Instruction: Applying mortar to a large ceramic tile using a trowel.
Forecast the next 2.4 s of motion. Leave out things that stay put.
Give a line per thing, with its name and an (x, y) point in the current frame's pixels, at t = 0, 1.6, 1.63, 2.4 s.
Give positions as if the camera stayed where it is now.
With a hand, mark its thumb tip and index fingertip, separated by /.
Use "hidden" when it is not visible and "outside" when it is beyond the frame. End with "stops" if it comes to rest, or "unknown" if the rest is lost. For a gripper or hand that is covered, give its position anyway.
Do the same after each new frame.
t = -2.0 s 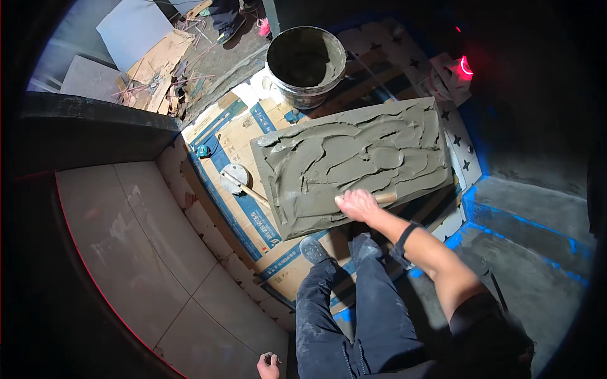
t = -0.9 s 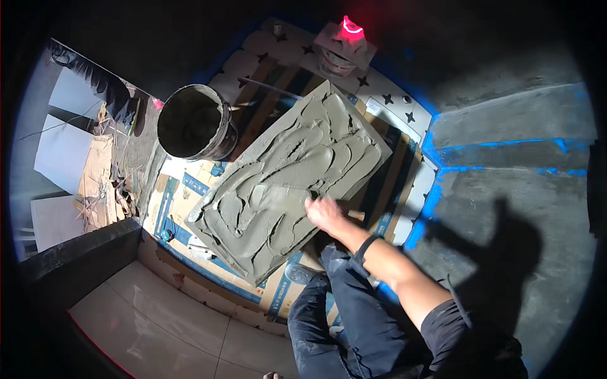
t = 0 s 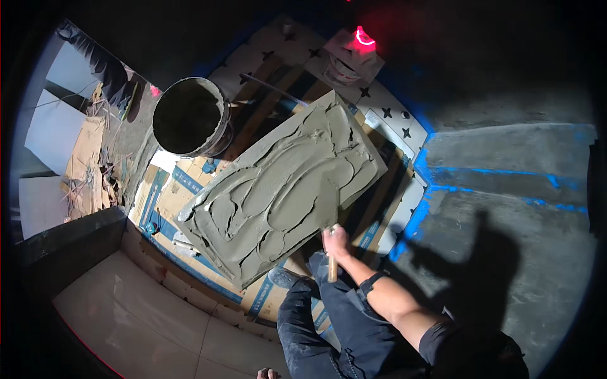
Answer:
trowel with wooden handle: (329, 218) (366, 153) (383, 148) (314, 204)
left hand: (272, 368)/(271, 365) (273, 360)/(272, 359) (279, 352)/(277, 350) (285, 365)/(286, 363)
right hand: (330, 228)/(334, 231) (354, 160)/(360, 167) (373, 157)/(377, 162) (323, 221)/(334, 201)

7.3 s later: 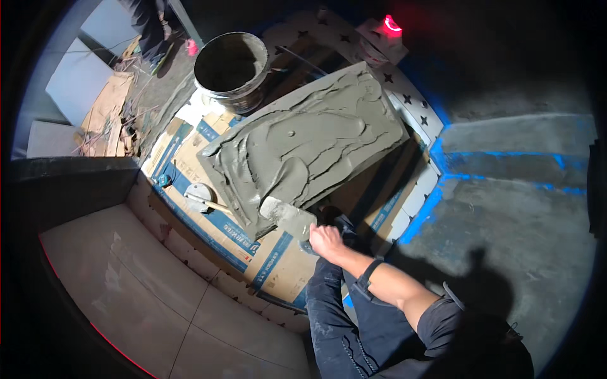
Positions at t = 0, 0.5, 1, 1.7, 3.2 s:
trowel with wooden handle: (297, 223) (353, 157) (386, 162) (271, 64) (268, 76)
large mortar-covered ceramic tile: (303, 147) (303, 147) (303, 147) (310, 158) (338, 199)
right hand: (315, 235)/(318, 231) (361, 164)/(364, 167) (398, 173)/(404, 173) (284, 59)/(283, 55) (430, 135)/(435, 148)

